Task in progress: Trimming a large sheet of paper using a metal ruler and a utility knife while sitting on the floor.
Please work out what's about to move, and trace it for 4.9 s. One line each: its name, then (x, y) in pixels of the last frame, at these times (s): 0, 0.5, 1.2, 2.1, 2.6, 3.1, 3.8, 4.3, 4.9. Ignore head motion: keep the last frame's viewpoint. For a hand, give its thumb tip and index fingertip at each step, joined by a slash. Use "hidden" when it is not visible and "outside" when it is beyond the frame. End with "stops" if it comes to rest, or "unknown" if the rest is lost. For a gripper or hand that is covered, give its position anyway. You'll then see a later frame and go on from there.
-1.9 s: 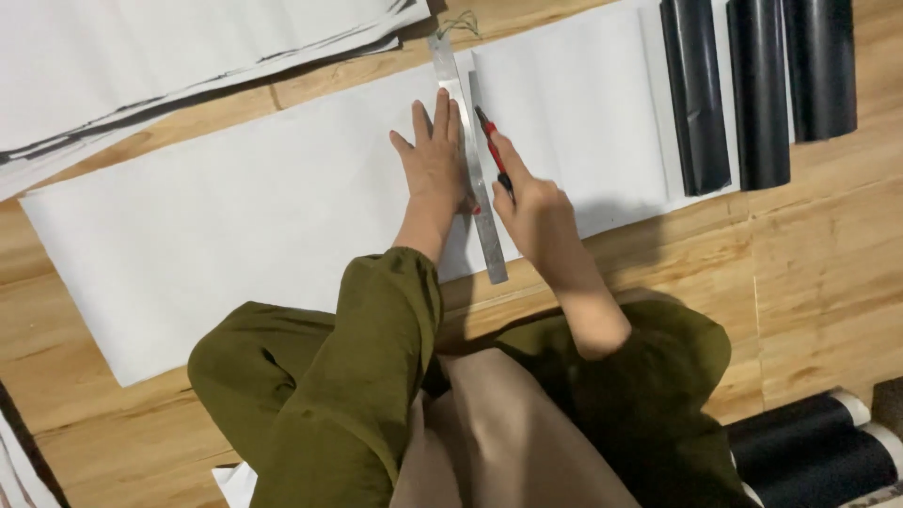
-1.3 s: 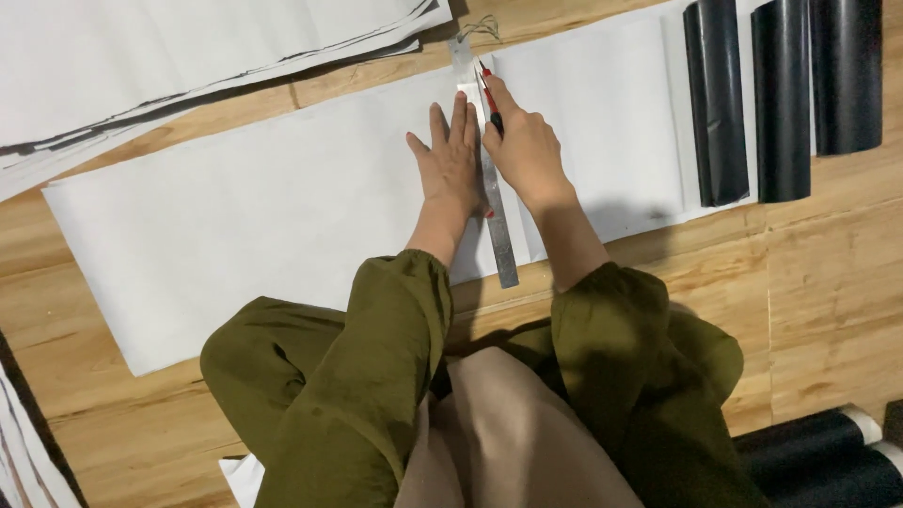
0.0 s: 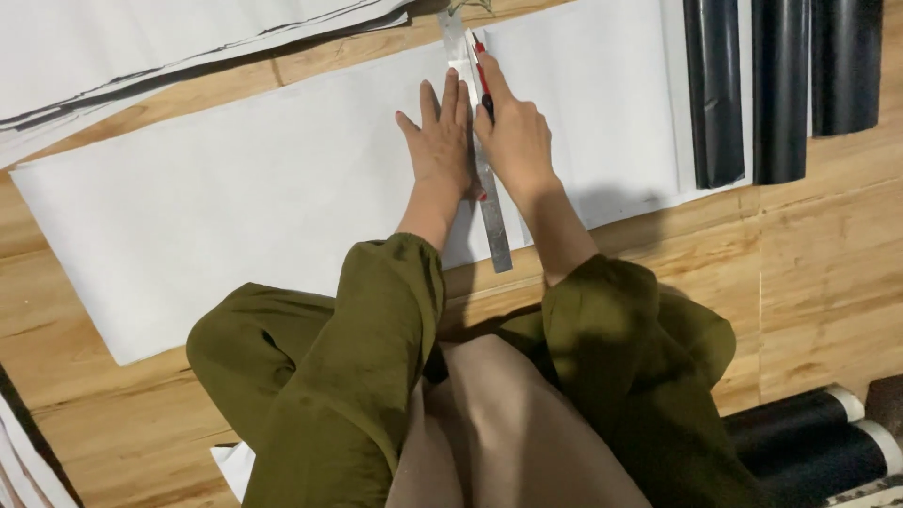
red utility knife: (483, 76) (482, 75) (487, 108) (568, 301) (568, 301) (549, 278) (559, 314) (697, 162) (618, 192)
right hand: (484, 112)/(484, 57) (486, 107)/(482, 53) (492, 140)/(485, 88) (660, 223)/(730, 167) (820, 196)/outside (532, 283)/(573, 220) (543, 337)/(532, 294) (645, 184)/(646, 168) (780, 187)/(870, 172)

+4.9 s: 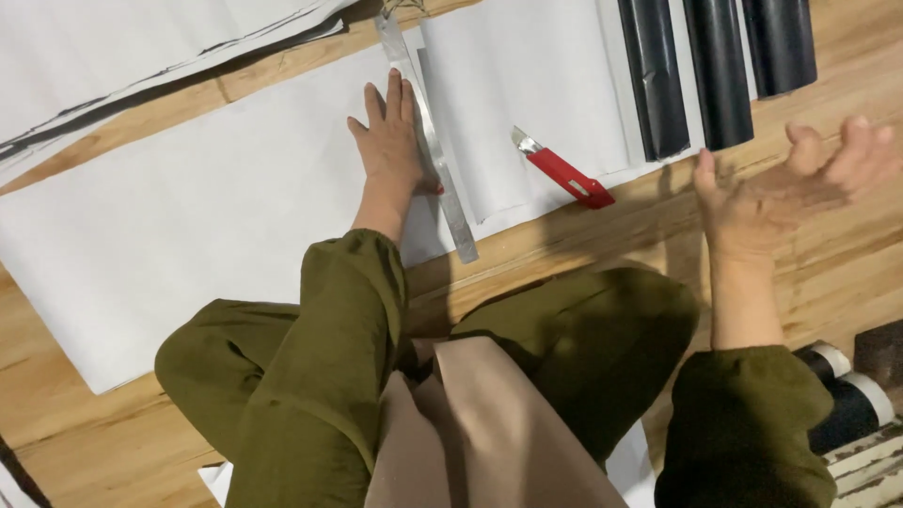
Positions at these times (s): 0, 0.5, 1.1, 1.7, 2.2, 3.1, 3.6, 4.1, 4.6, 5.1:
red utility knife: (563, 171) (556, 167) (465, 123) (711, 25) (461, 107) (414, 71) (466, 218) (489, 268) (418, 74) (427, 100)
left hand: (442, 195)/(405, 81) (440, 196)/(402, 84) (421, 178)/(398, 84) (422, 184)/(399, 84) (418, 179)/(401, 84) (429, 186)/(398, 85) (417, 180)/(400, 84) (408, 175)/(400, 85) (430, 189)/(396, 84) (423, 178)/(398, 85)
right hand: (709, 146)/(791, 121) (551, 173)/(588, 159) (454, 127)/(460, 114) (653, 23)/(670, 10) (461, 136)/(464, 86) (411, 90)/(410, 49) (464, 251)/(463, 208) (488, 298)/(487, 254) (414, 94)/(410, 48) (425, 121)/(417, 79)

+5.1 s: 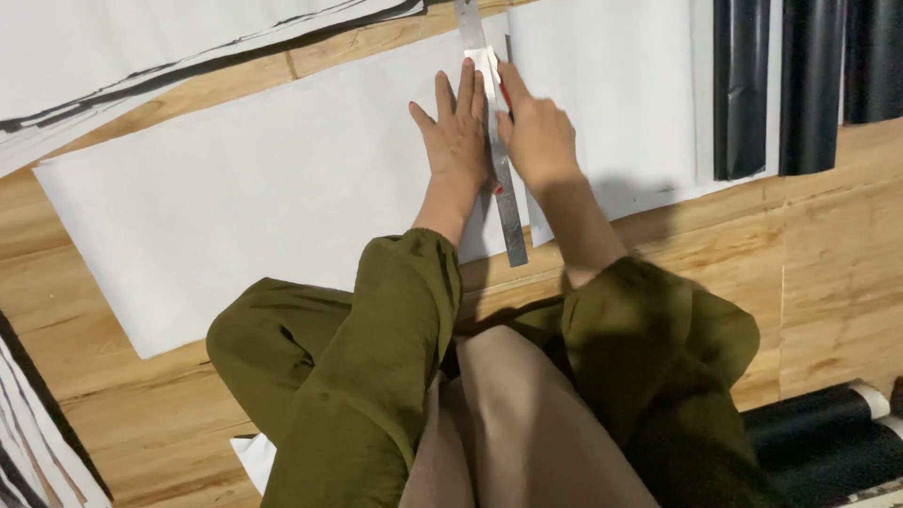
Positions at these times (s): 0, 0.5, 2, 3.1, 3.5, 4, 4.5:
red utility knife: (505, 92) (542, 281) (493, 75) (501, 121) (504, 131) (735, 226) hidden
long white paper sheet: (279, 190) (279, 190) (279, 190) (279, 190) (279, 190) (279, 190) (308, 180)
left hand: (489, 173)/(478, 73) (480, 178)/(480, 74) (484, 177)/(476, 75) (471, 155)/(475, 75) (470, 162)/(476, 77) (283, 202)/(181, 149) (117, 287)/(115, 308)
right hand: (507, 116)/(503, 71) (541, 309)/(545, 265) (495, 97)/(494, 48) (505, 152)/(506, 102) (506, 159)/(507, 112) (719, 259)/(743, 213) (742, 268)/(766, 258)

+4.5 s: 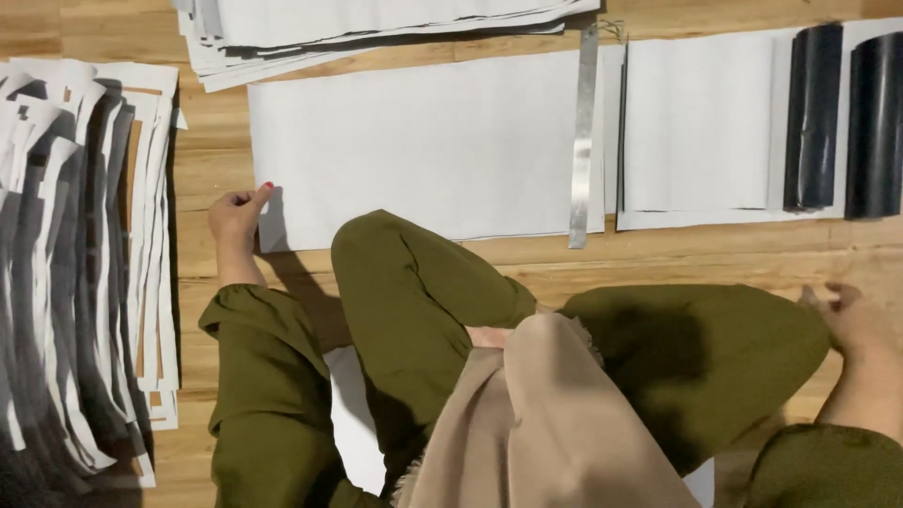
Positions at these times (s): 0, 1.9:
long white paper sheet: (427, 150) (321, 152)
metal ruler: (583, 137) (564, 133)
left hand: (270, 184)/(259, 204) (136, 178)/(114, 182)
right hand: (807, 285)/(829, 287) (615, 159)/(632, 128)

